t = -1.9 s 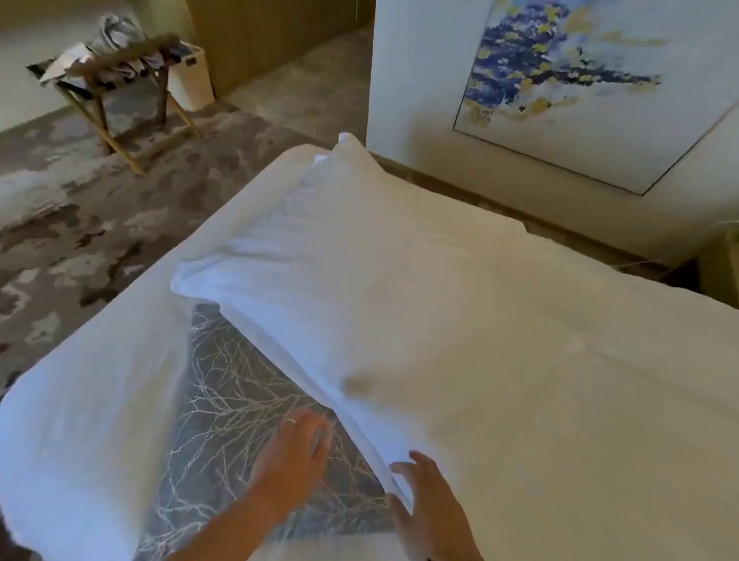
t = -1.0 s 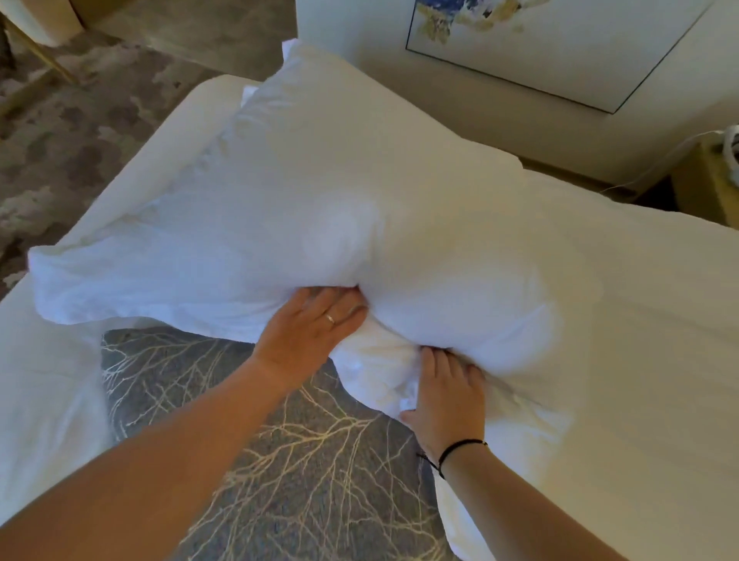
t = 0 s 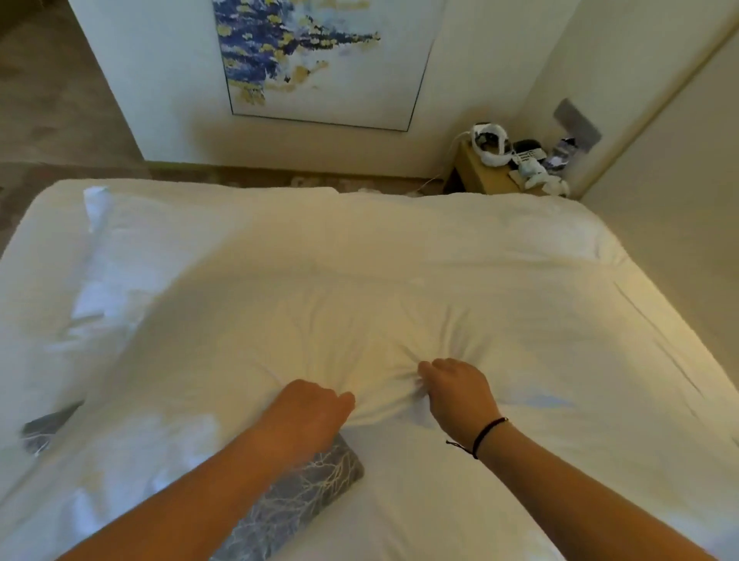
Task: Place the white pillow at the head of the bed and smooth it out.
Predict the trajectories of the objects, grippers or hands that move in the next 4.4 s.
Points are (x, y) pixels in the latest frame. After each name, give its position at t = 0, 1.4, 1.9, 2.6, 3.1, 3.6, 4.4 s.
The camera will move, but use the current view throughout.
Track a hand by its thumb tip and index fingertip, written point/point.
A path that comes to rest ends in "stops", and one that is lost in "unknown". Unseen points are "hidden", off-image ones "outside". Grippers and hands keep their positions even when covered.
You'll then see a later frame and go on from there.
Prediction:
large white pillow: (277, 359) (719, 367) (711, 424) (695, 420) (689, 397) outside outside
left hand: (328, 419)/(339, 404) (654, 344)/(642, 347) (650, 405)/(701, 373) (631, 417)/(698, 378) (623, 343)/(674, 328) (717, 337)/(699, 339) outside
right hand: (450, 409)/(436, 395) (694, 442)/(681, 413) outside outside (708, 426)/(713, 449) outside outside

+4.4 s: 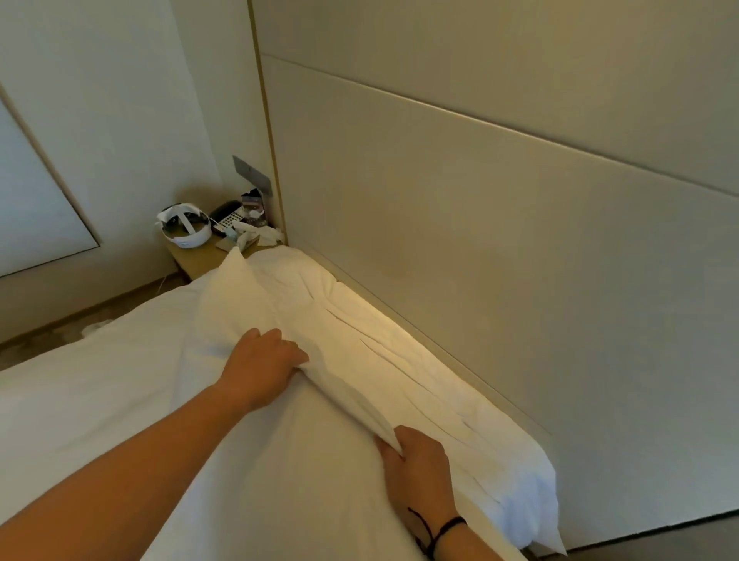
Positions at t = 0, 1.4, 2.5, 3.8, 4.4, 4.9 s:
large white pillow: (306, 440) (378, 314) hidden hidden hidden hidden
left hand: (300, 356)/(309, 356) (430, 336)/(407, 316) unknown
right hand: (378, 431)/(388, 460) (499, 317)/(504, 321) outside outside outside outside

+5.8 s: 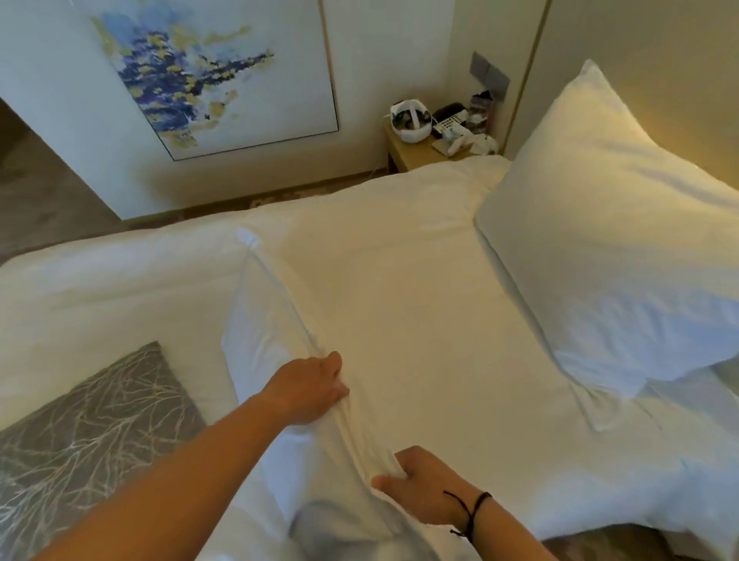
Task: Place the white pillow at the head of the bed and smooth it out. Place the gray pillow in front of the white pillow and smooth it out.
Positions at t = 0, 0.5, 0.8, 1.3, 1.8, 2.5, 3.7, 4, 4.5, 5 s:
smaller white pillow: (318, 416) (302, 430) (324, 433) (306, 411) (312, 406) (485, 301) (500, 311) (486, 300) stops
left hand: (342, 385)/(329, 377) (314, 406)/(338, 383) (306, 394)/(324, 374) (308, 367)/(323, 358) (293, 330)/(298, 334) (543, 214)/(540, 195) (593, 322)/(554, 285) (530, 333)/(498, 297) (341, 437)/(318, 427) (159, 516)/(145, 503)
right hand: (373, 477)/(406, 494) (349, 482)/(377, 500) (384, 389)/(363, 446) (318, 439)/(347, 435) (338, 425)/(363, 440) (601, 285)/(617, 307) (695, 336)/(719, 354) (653, 290)/(663, 274) (426, 400)/(410, 404) (235, 483)/(246, 474)

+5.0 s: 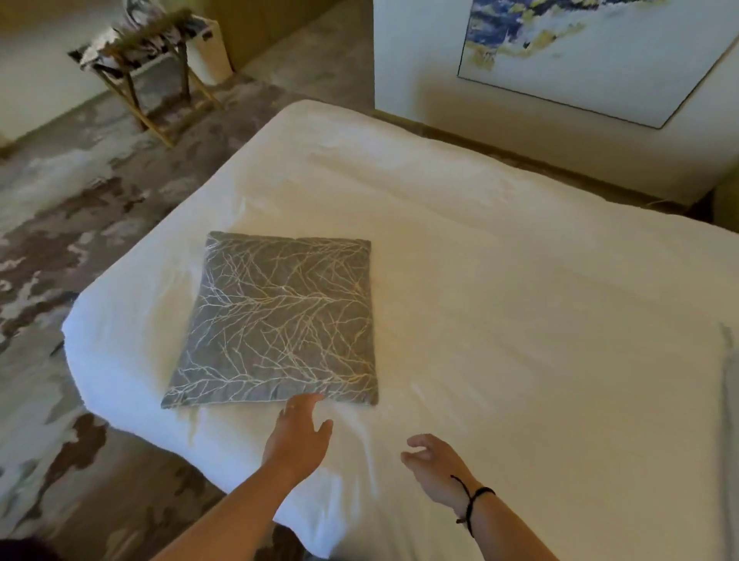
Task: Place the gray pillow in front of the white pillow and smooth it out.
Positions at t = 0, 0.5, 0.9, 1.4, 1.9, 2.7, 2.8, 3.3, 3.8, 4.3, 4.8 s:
smaller white pillow: (732, 451) (732, 451) (732, 451) (732, 451) (732, 451) outside outside outside outside stops
gray branch-patterned pillow: (283, 318) (283, 318) (281, 318) (402, 310) outside outside outside outside outside stops
left hand: (328, 417)/(320, 392) (263, 395)/(256, 354) (266, 389)/(243, 337) (387, 408)/(355, 320) outside outside outside outside outside outside outside
right hand: (401, 451)/(406, 445) (341, 361)/(358, 371) (317, 347)/(329, 354) (415, 339)/(411, 345) outside outside outside outside outside outside outside

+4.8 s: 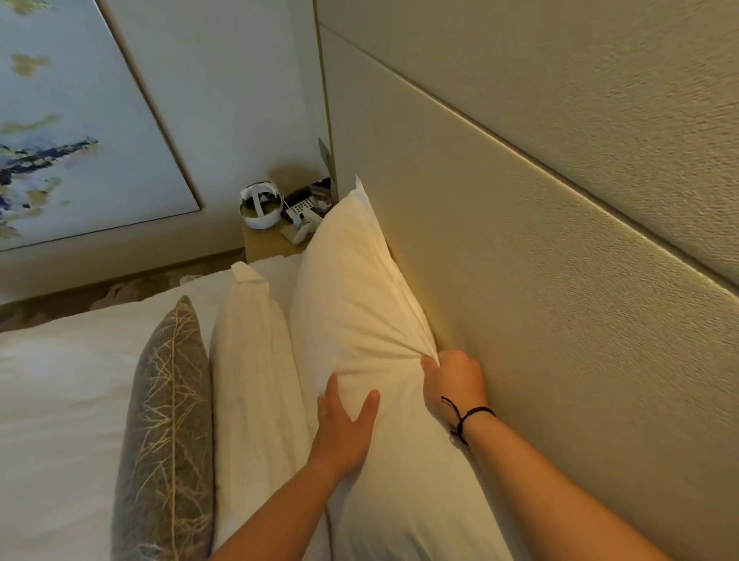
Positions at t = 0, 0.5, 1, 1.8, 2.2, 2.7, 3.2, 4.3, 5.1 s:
large white pillow: (381, 376) (393, 386) (405, 404) (395, 388) (378, 387) (363, 355) (355, 337) (352, 335) (380, 364)
left hand: (376, 391)/(335, 371) (406, 398)/(356, 367) (517, 456)/(516, 442) (508, 442)/(500, 424) (434, 331)/(426, 325) (386, 288)/(386, 283) (385, 245)/(384, 244) (362, 239)/(361, 221) (382, 244)/(378, 245)
right hand: (430, 355)/(439, 382) (431, 367)/(453, 381) (571, 538)/(540, 523) (528, 501)/(515, 474) (432, 362)/(427, 355) (390, 295)/(385, 302) (379, 272)/(380, 265) (369, 284)/(392, 272) (443, 351)/(449, 365)

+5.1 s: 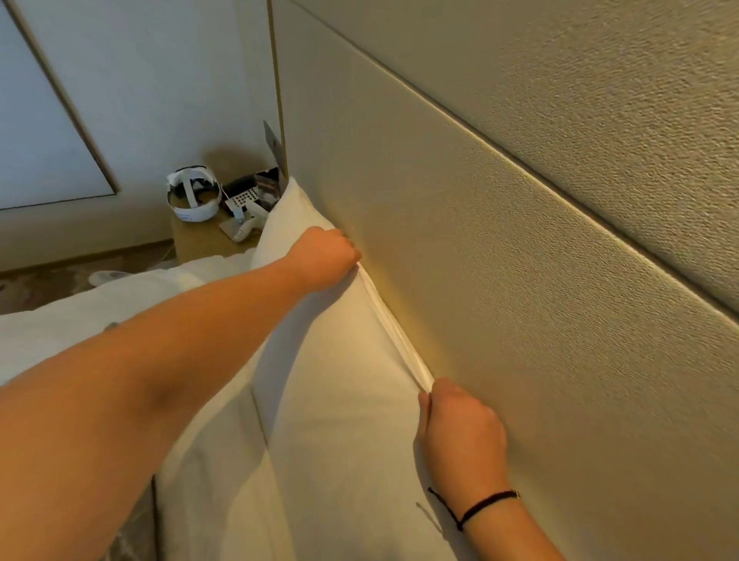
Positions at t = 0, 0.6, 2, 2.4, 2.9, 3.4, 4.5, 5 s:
large white pillow: (341, 387) (389, 425) stops
smaller white pillow: (219, 474) (198, 494) outside outside outside (183, 491) (182, 402) (176, 408)
left hand: (350, 261)/(344, 261) (205, 405)/(228, 393) (236, 497)/(258, 474) (262, 483)/(264, 479) (260, 491)/(262, 480) (220, 400)/(232, 386) (176, 248)/(187, 249) (194, 263)/(192, 236)
right hand: (427, 396)/(438, 417) outside/(249, 538) outside outside outside (214, 482)/(218, 463) (189, 364)/(208, 355) (180, 375)/(226, 355)

